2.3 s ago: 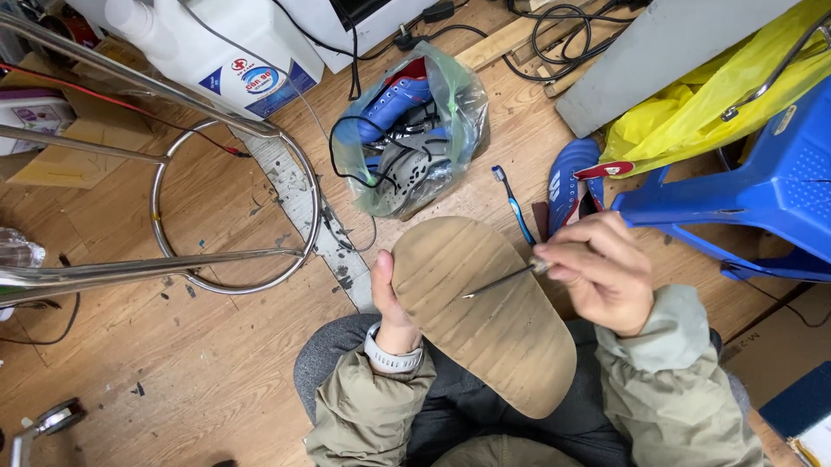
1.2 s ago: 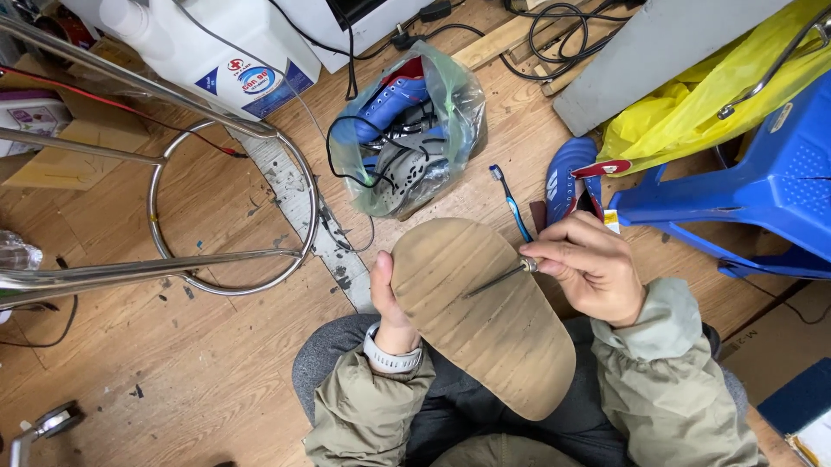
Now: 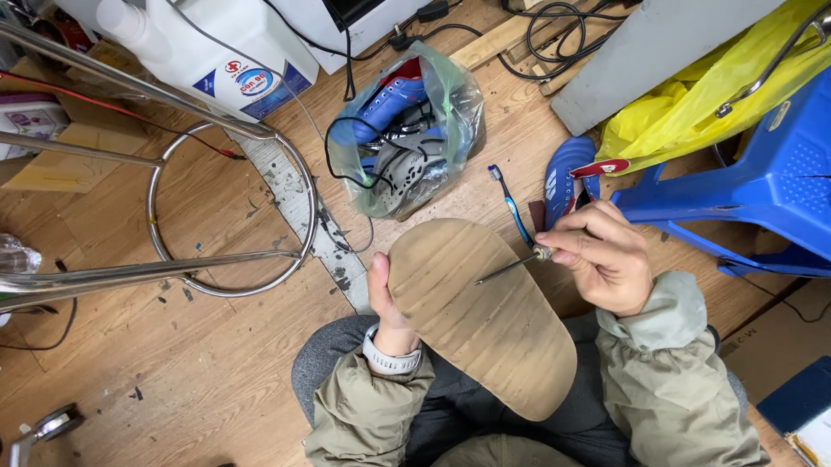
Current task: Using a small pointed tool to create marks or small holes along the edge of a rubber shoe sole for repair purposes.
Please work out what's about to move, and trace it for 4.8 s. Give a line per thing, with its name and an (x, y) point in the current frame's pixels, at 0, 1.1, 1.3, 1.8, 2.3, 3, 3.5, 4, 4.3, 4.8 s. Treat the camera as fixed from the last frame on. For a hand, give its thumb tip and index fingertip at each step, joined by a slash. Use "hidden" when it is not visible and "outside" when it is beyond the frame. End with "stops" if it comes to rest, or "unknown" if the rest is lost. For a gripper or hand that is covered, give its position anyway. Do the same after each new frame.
wooden-handled awl: (543, 252) (536, 266) (533, 266) (528, 269) (522, 279) (530, 268) (527, 275) (538, 279) (542, 266) (540, 267)
left hand: (370, 261)/(410, 247) (385, 260)/(422, 249) (393, 258)/(427, 250) (395, 257)/(428, 258) (394, 259)/(427, 262) (387, 255)/(420, 276) (406, 258)/(414, 282) (413, 260)/(423, 287) stops
right hand: (554, 252)/(538, 241) (544, 263)/(530, 254) (540, 262)/(528, 253) (536, 267)/(522, 258) (530, 274)/(514, 267) (536, 265)/(523, 259) (532, 272)/(519, 265) (548, 277)/(528, 269) (550, 263)/(535, 256) (548, 263)/(533, 256)

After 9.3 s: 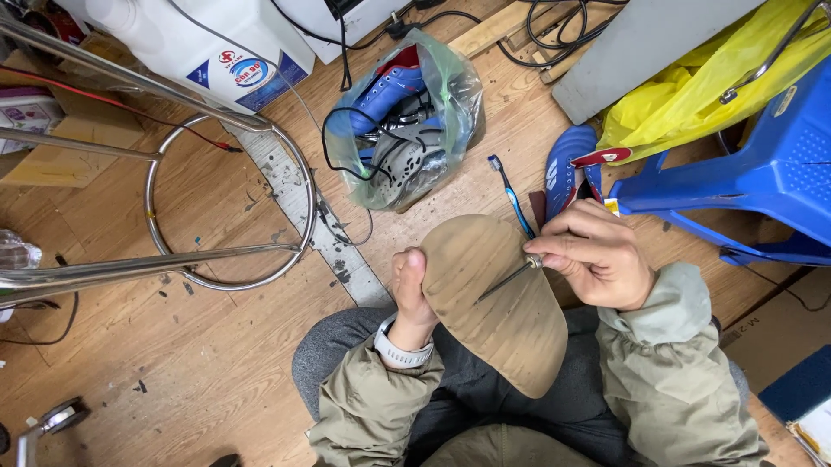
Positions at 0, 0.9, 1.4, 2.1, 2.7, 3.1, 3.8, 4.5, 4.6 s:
tan rubber slide sandal: (495, 304) (490, 306) (488, 309) (482, 309) (484, 305) (482, 308) (484, 307) (476, 305) (477, 304)
wooden-handled awl: (534, 261) (543, 261) (540, 259) (592, 216) (568, 248) (587, 226) (521, 281) (581, 223) (573, 247)
left hand: (414, 254)/(421, 285) (392, 253)/(430, 247) (386, 252)/(424, 243) (379, 249)/(417, 234) (379, 251)/(419, 232) (380, 253)/(424, 236) (384, 256)/(426, 243) (366, 257)/(409, 236) (366, 255)/(406, 236)
right hand: (541, 256)/(527, 250) (548, 260)/(538, 248) (542, 260)/(534, 246) (600, 213)/(592, 206) (580, 247)/(565, 239) (590, 225)/(585, 212) (526, 284)/(514, 268) (591, 222)/(580, 214) (587, 246)/(568, 236)

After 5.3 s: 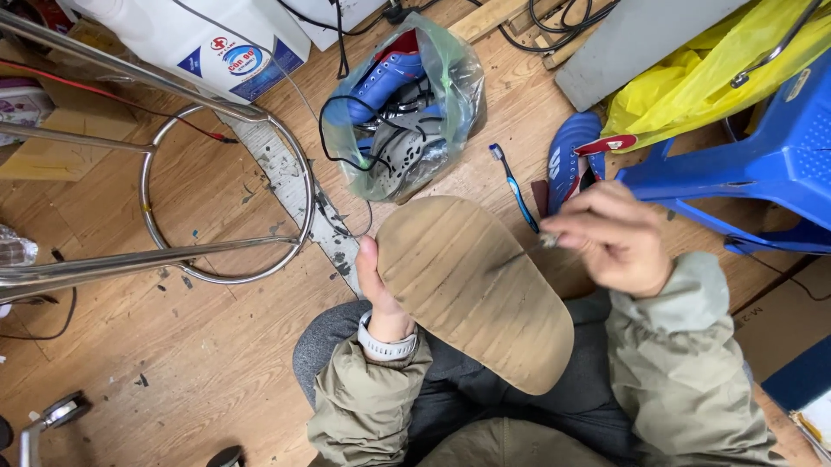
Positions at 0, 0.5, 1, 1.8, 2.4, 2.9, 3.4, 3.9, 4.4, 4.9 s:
tan rubber slide sandal: (474, 293) (473, 291) (473, 294) (473, 293) (476, 293) (470, 295) (458, 249) (477, 240) (493, 247) (511, 277)
wooden-handled awl: (549, 239) (582, 206) (594, 215) (560, 247) (602, 219) (610, 197) (601, 179) (602, 174) (597, 167) (586, 145)
left hand: (357, 244)/(398, 224) (367, 243)/(410, 225) (363, 243)/(400, 225) (361, 248)/(402, 231) (348, 247)/(376, 221) (334, 252)/(352, 224) (341, 286)/(350, 256) (359, 294)/(354, 265) (402, 271)/(417, 237) (461, 268)/(481, 264)
right hand: (557, 236)/(543, 228) (588, 206)/(584, 190) (598, 216)/(595, 201) (564, 246)/(556, 237) (605, 220)/(602, 205) (608, 202)/(607, 193) (606, 165)/(577, 175) (619, 162)/(571, 180) (613, 153)/(572, 177) (598, 130)/(577, 156)

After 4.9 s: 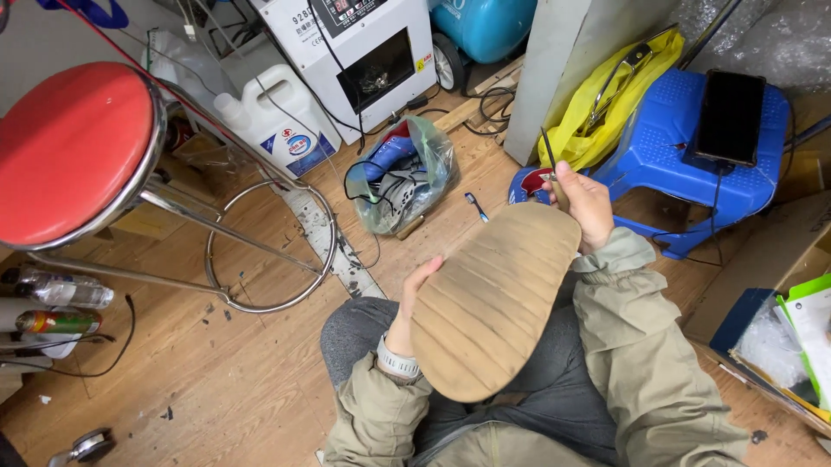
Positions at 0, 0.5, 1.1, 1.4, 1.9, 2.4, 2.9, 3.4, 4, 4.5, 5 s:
tan rubber slide sandal: (493, 301) (479, 279) (481, 260) (477, 259) (472, 257) (474, 260) (475, 260) (481, 264) (485, 271) (491, 272) (491, 272)
wooden-handled awl: (554, 175) (558, 197) (532, 265) (577, 260) (598, 244) (588, 248) (594, 237) (583, 240) (550, 250) (547, 246) (570, 229)
left hand: (446, 295)/(466, 290) (431, 228)/(446, 239) (418, 237)/(449, 228) (413, 241)/(444, 230) (412, 247)/(441, 225) (416, 253)/(440, 228) (418, 253)/(441, 228) (426, 262)/(451, 241) (424, 268)/(448, 245) (442, 275)/(461, 254) (436, 268)/(458, 247)
right hand: (562, 162)/(548, 186) (546, 214)/(556, 192) (534, 281)/(535, 250) (574, 275)/(571, 248) (602, 258)/(595, 233) (591, 263)/(581, 238) (594, 252)/(589, 232) (585, 255)/(581, 231) (552, 260)/(542, 238) (548, 253)/(538, 234) (573, 234)/(563, 220)

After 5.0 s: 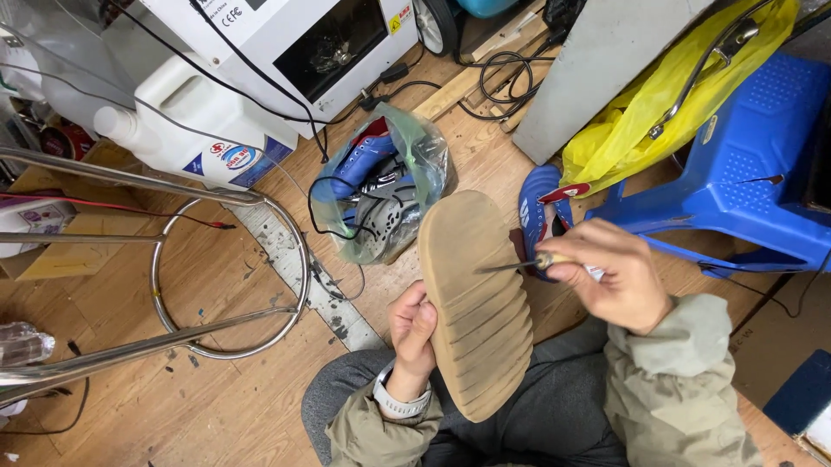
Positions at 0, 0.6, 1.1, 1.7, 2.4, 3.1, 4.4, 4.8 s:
tan rubber slide sandal: (476, 305) (479, 306) (482, 308) (489, 313) (482, 311) (478, 305) (470, 299) (447, 285)
wooden-handled awl: (544, 261) (579, 235) (592, 225) (541, 247) (575, 220) (577, 213) (592, 212) (548, 251)
left hand: (423, 304)/(444, 282) (440, 309)/(453, 285) (443, 314)/(456, 287) (449, 322)/(464, 295) (440, 318)/(456, 290) (442, 307)/(455, 285) (464, 305)/(463, 280) (460, 294)/(447, 281)
right hand: (547, 265)/(537, 253) (582, 245)/(581, 224) (592, 237)/(597, 210) (538, 261)/(542, 231) (570, 231)/(571, 207) (574, 226)/(575, 198) (590, 227)/(593, 198) (550, 269)/(563, 243)

